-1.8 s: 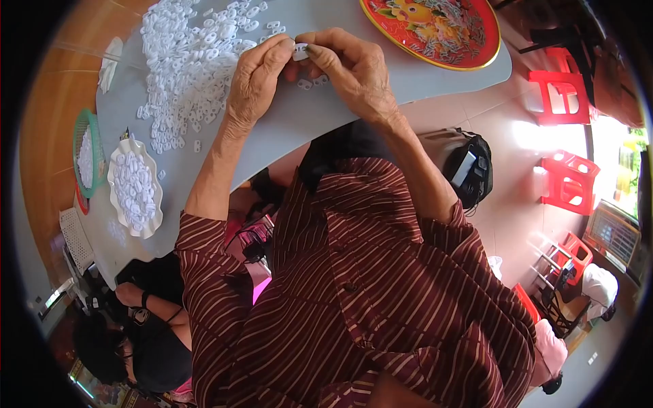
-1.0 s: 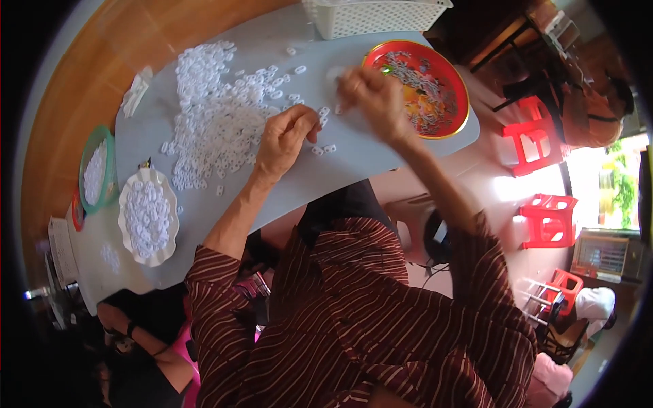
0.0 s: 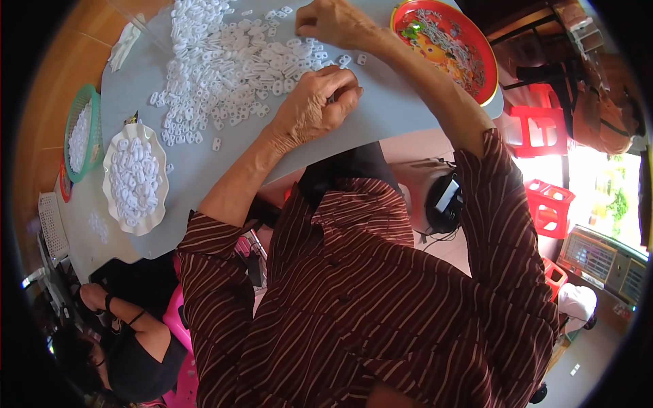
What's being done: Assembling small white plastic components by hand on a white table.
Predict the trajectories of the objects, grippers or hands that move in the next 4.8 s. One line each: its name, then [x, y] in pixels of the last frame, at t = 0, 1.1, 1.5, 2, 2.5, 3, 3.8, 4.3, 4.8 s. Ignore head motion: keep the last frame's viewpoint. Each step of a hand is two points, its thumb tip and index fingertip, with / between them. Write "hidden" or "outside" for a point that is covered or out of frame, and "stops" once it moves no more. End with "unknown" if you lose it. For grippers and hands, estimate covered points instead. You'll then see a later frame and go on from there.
white two-hole plastic piece: hidden hidden [317, 40] [320, 41] [321, 48] [329, 52] [325, 58] [322, 59] [330, 57]
left hand: [356, 92]/[351, 91] [349, 79]/[343, 83] [316, 39]/[319, 42] [319, 46]/[322, 46] [315, 45]/[333, 49] [327, 56]/[334, 49] [325, 63]/[327, 71] [316, 55]/[320, 66] [326, 58]/[328, 68]
right hand: [304, 32]/[298, 28] [315, 43]/[321, 39] [334, 41]/[330, 48] [333, 49]/[325, 47] [334, 48]/[329, 42] [340, 46]/[335, 33] [348, 52]/[348, 50] [411, 53]/[420, 56] [418, 47]/[423, 44]

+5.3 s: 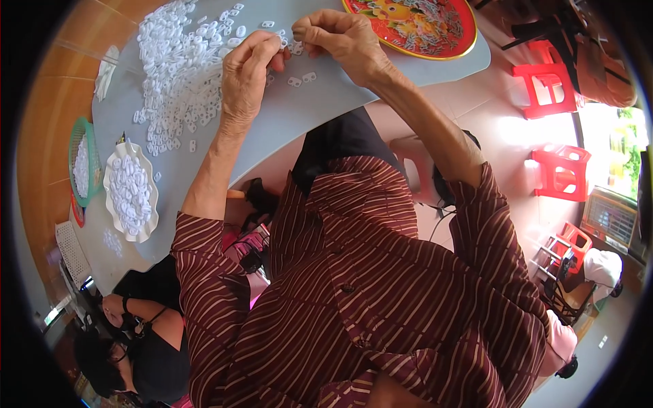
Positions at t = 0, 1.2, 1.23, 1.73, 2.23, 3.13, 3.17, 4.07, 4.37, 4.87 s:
left hand: [274, 40]/[284, 49] [279, 42]/[286, 47] [280, 42]/[286, 47] [283, 42]/[288, 51] [284, 42]/[288, 50] [281, 42]/[287, 48] [281, 41]/[288, 48] [287, 45]/[289, 49] stops
right hand: [298, 34]/[293, 36] [293, 36]/[292, 23] [294, 36]/[292, 23] [296, 34]/[293, 22] [297, 33]/[294, 23] [295, 34]/[292, 25] [295, 34]/[292, 27] [295, 33]/[293, 29] [300, 32]/[296, 35] [293, 36]/[295, 41]

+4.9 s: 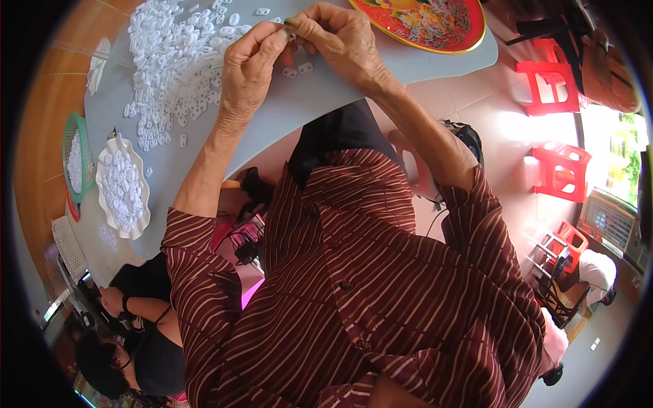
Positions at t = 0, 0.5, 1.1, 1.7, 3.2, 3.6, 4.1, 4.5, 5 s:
white two-hole plastic piece: [290, 33] hidden hidden [274, 23] [283, 32] [288, 35] [290, 42] [289, 36] [292, 34]
left hand: [283, 32]/[292, 38] [224, 14]/[234, 16] [255, 48]/[258, 35] [264, 24]/[273, 16] [272, 19]/[278, 29] [277, 24]/[278, 37] [274, 34]/[278, 47] [275, 27]/[280, 40] [279, 31]/[281, 40]
right hand: [290, 23]/[293, 29] [302, 22]/[300, 25] [293, 29]/[292, 27] [294, 31]/[288, 24] [281, 46]/[285, 21] [281, 48]/[288, 28] [286, 51]/[292, 37] [285, 47]/[288, 33] [298, 36]/[292, 29]

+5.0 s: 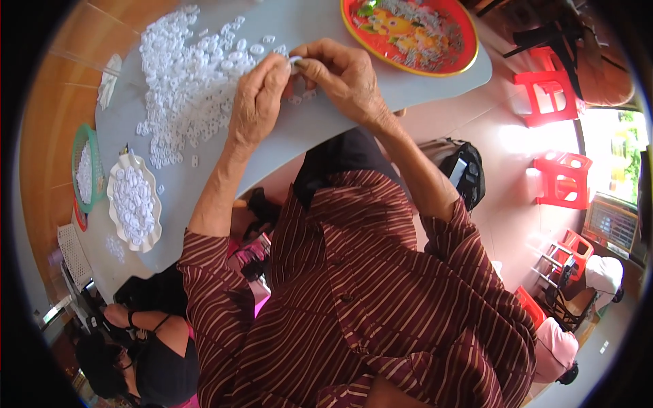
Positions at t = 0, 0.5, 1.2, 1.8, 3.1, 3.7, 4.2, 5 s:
white two-hole plastic piece: [295, 63] outside hidden hidden hidden hidden hidden hidden
left hand: [283, 61]/[285, 69] [284, 65]/[286, 79] [308, 70]/[304, 80] [304, 69]/[301, 73] [265, 60]/[273, 55] [272, 64]/[279, 64] [275, 67]/[281, 65] [278, 68]/[283, 67]
right hand: [300, 66]/[294, 58] outside [283, 17]/[279, 13] [276, 35]/[270, 31] [334, 20]/[330, 16] [412, 9]/[409, 4] [410, 17]/[405, 11] [381, 28]/[385, 25]

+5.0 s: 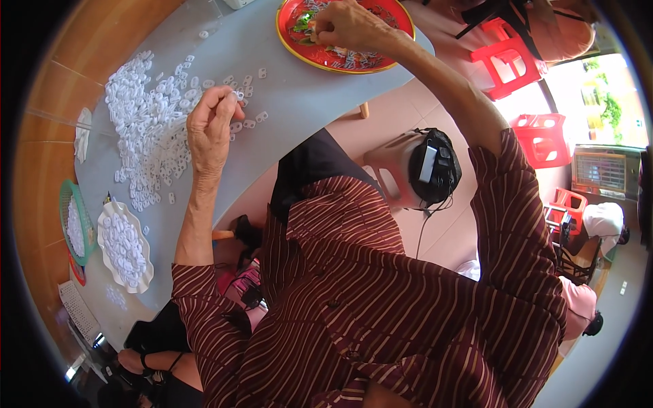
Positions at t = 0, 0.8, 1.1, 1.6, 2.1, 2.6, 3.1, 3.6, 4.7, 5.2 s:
right hand: [322, 37]/[325, 33] [326, 27]/[319, 22] [320, 32]/[324, 28] [322, 31]/[324, 26] [327, 48]/[319, 51] [321, 45]/[321, 44] [325, 38]/[324, 35] [279, 49]/[284, 39] [243, 82]/[235, 73] [244, 82]/[238, 77]

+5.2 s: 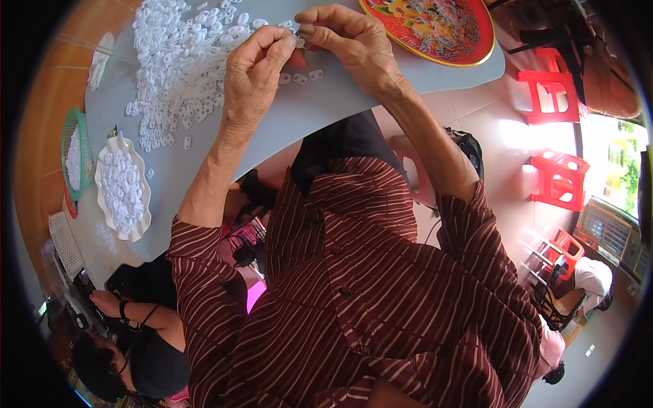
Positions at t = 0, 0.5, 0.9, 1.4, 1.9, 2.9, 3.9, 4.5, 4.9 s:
left hand: [291, 39]/[298, 40] [291, 39]/[298, 41] [294, 40]/[298, 40] [293, 40]/[300, 40] [291, 38]/[302, 38] [292, 40]/[301, 37] [215, 42]/[218, 32] [249, 47]/[252, 33] [249, 40]/[250, 33]
right hand: [306, 31]/[299, 24] [305, 31]/[300, 27] [307, 30]/[304, 18] [305, 33]/[302, 21] [304, 29]/[301, 28] [304, 30]/[305, 32] [303, 32]/[301, 26] [296, 34]/[291, 27] [291, 34]/[288, 28]

